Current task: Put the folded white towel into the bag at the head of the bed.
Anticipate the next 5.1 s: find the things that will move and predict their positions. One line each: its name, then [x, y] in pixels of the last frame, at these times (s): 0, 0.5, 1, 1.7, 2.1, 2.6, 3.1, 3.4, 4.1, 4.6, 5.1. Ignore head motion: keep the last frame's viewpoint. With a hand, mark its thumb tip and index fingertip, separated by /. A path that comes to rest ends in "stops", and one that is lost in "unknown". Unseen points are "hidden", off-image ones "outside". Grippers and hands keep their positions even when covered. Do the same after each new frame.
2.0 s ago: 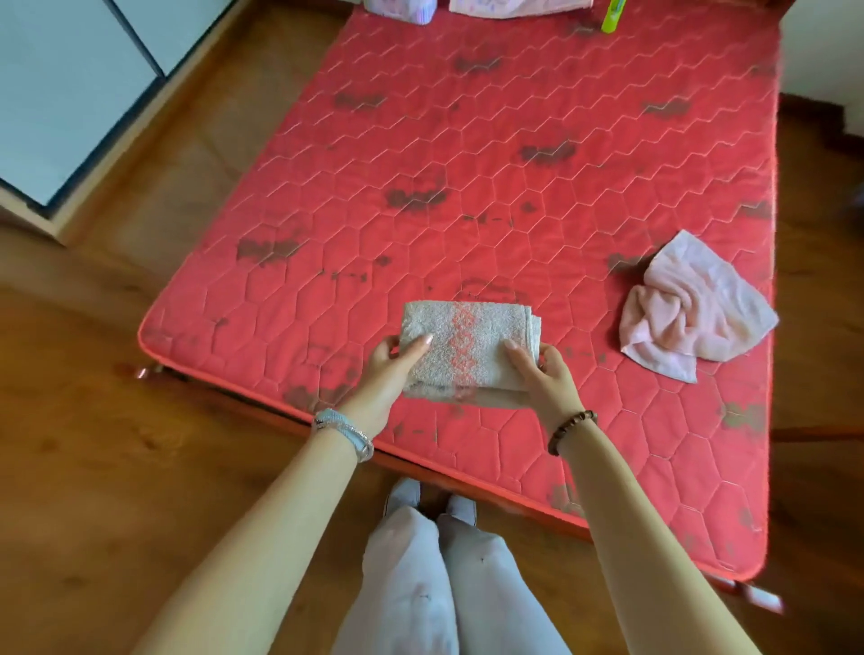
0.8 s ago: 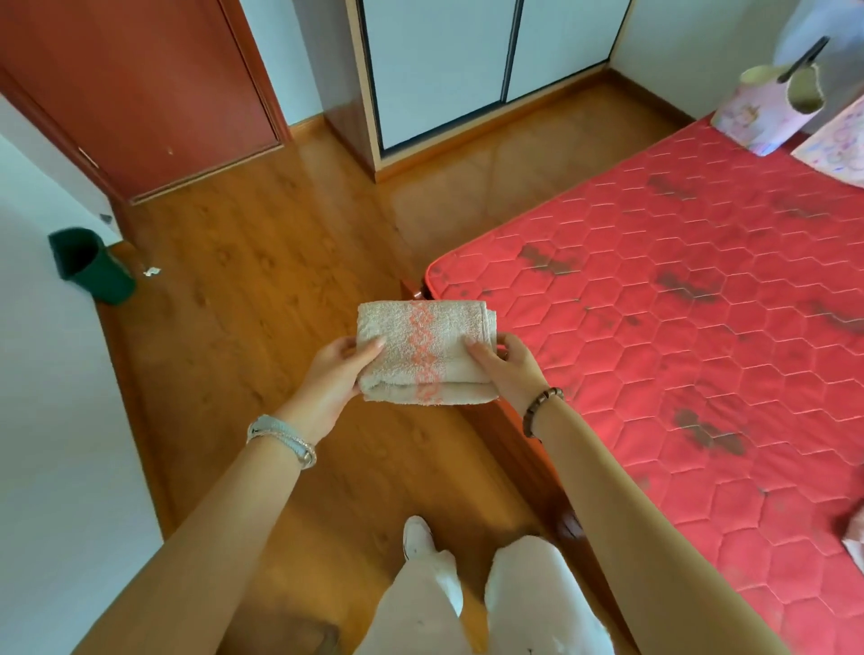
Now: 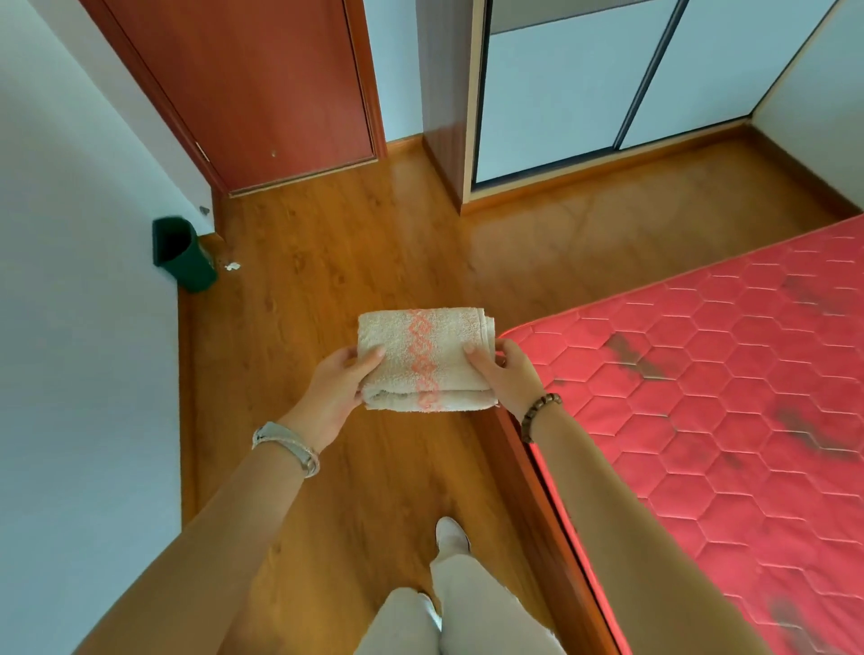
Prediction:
white towel with pink stripe: [425, 359] [396, 254] [372, 153] [463, 91] [521, 67] [608, 55] [668, 42] [710, 50] [832, 54] outside outside
left hand: [386, 348]/[385, 349] [358, 241]/[357, 249] [340, 131]/[347, 143] [442, 66]/[447, 75] [506, 41]/[511, 49] [598, 26]/[601, 42] [660, 19]/[664, 33] [703, 31]/[707, 43] [828, 30]/[827, 43] outside outside
right hand: [464, 342]/[476, 345] [427, 234]/[441, 246] [400, 142]/[414, 160] [488, 85]/[495, 108] [545, 64]/[550, 91] [628, 56]/[631, 81] [685, 36]/[688, 72] [726, 47]/[717, 70] [847, 57]/[841, 75] outside outside

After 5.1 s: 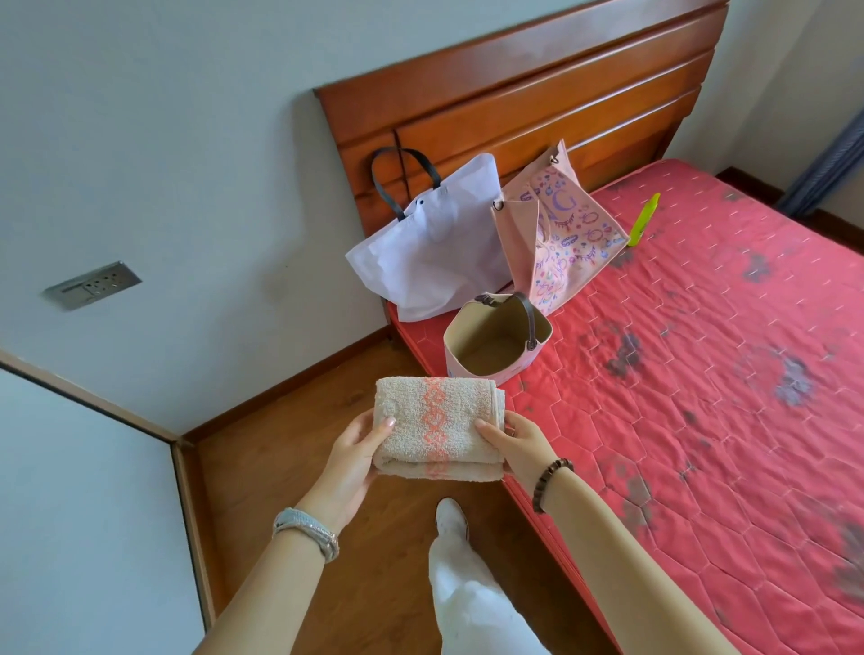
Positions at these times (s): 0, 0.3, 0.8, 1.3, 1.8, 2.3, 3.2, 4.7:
white towel with pink stripe: [437, 427] [445, 353] [470, 290] [484, 283] [456, 302] [471, 333] [487, 353] [487, 358]
left hand: [394, 420]/[393, 406] [413, 345]/[406, 339] [447, 281]/[453, 288] [468, 270]/[472, 276] [458, 283]/[463, 297] [465, 318]/[464, 318] [479, 347]/[495, 342] [466, 223]/[486, 236]
right hand: [471, 419]/[475, 419] [476, 353]/[478, 351] [493, 290]/[496, 296] [485, 302]/[501, 295] [473, 294]/[484, 307] [482, 338]/[489, 333] [496, 357]/[495, 354] [553, 311]/[543, 302]

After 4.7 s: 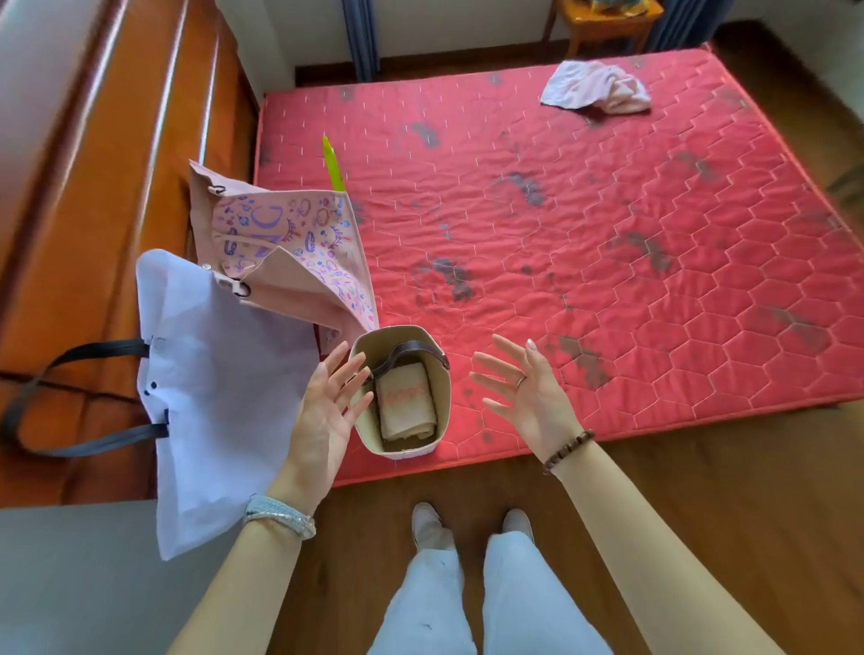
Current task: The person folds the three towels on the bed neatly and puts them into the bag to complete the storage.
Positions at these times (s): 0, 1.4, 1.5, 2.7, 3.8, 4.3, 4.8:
left hand: [324, 363]/[347, 344] outside outside outside outside outside outside
right hand: [525, 340]/[490, 338] outside outside outside outside outside outside

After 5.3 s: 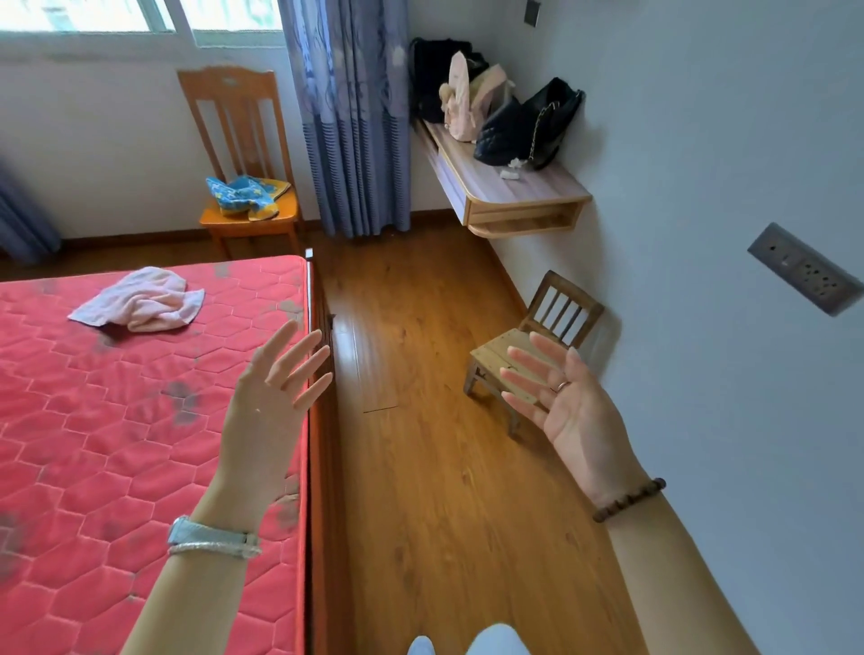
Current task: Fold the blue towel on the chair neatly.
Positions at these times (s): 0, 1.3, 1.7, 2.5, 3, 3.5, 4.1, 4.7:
left hand: [255, 357]/[294, 326] [281, 130]/[284, 138] [234, 99]/[244, 97] [228, 102]/[232, 99] [234, 105]/[239, 104] [217, 122]/[219, 124] [214, 145]/[214, 145] [240, 189]/[236, 198]
right hand: [566, 351]/[530, 337] [406, 118]/[390, 126] [361, 84]/[348, 91] [317, 66]/[307, 73] [313, 67]/[305, 73] [283, 77]/[277, 84] [249, 111]/[248, 117] [252, 171]/[259, 179]

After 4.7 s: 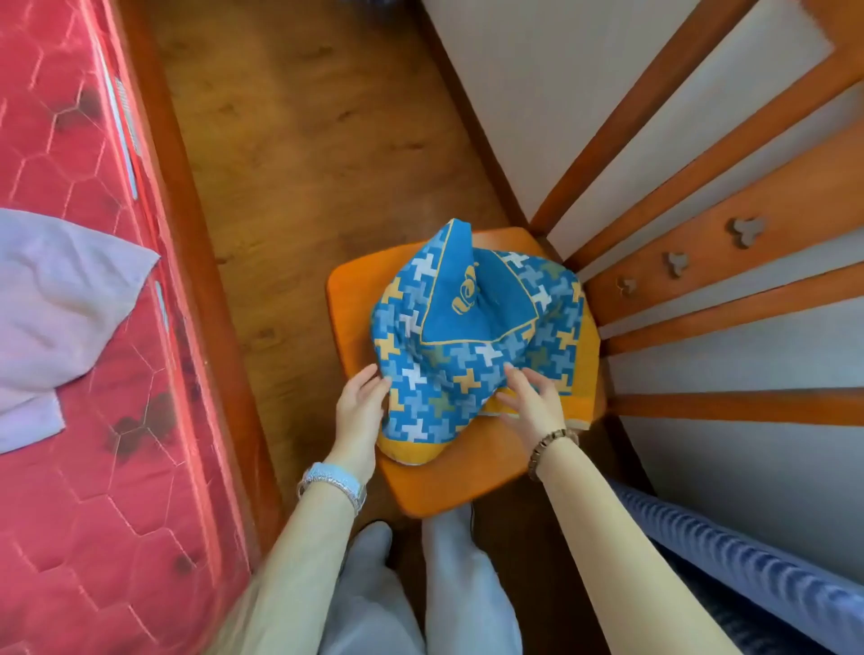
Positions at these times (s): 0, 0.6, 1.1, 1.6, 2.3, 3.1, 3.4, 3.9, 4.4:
blue patterned towel with yellow border: [473, 340] [462, 332] [358, 344] [82, 503] outside outside outside outside outside
left hand: [387, 379]/[375, 366] [389, 355]/[391, 345] [223, 360]/[235, 339] outside outside unknown
right hand: [505, 366]/[519, 370] [487, 328]/[499, 345] [408, 296]/[430, 330] outside/[32, 502] outside outside unknown

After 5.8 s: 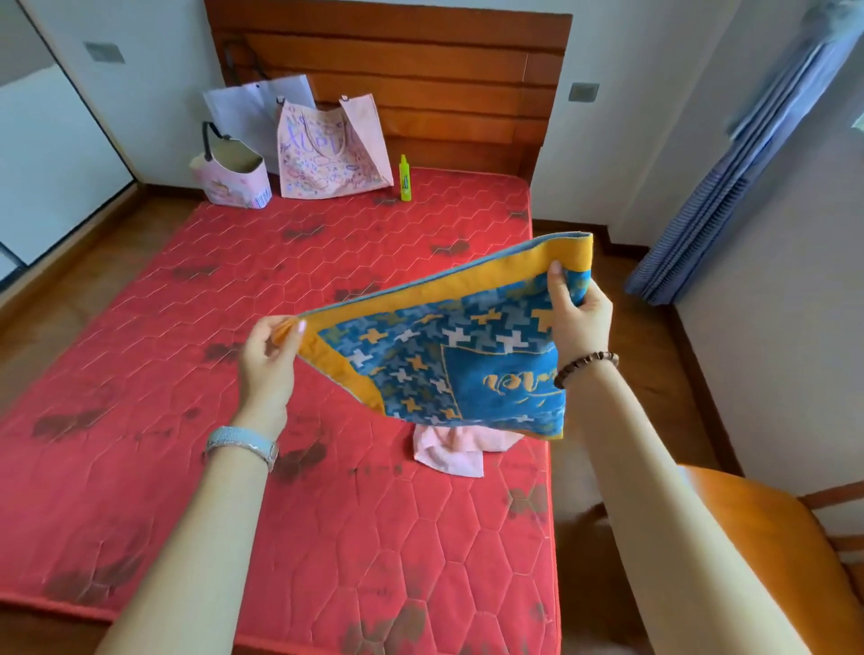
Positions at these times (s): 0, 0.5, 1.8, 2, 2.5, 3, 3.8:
blue patterned towel with yellow border: [459, 344] [389, 476] [394, 562] [394, 562] [394, 565] [397, 568] [390, 541]
left hand: [300, 324]/[298, 322] [272, 476]/[272, 480] [313, 565]/[310, 573] [315, 572]/[316, 591] [314, 620]/[316, 641] [318, 604]/[302, 604] [314, 510]/[310, 503]
right hand: [553, 263]/[549, 289] [477, 436]/[484, 458] [454, 514]/[459, 525] [459, 524]/[465, 535] [478, 555]/[483, 572] [469, 543]/[477, 531] [440, 473]/[451, 465]

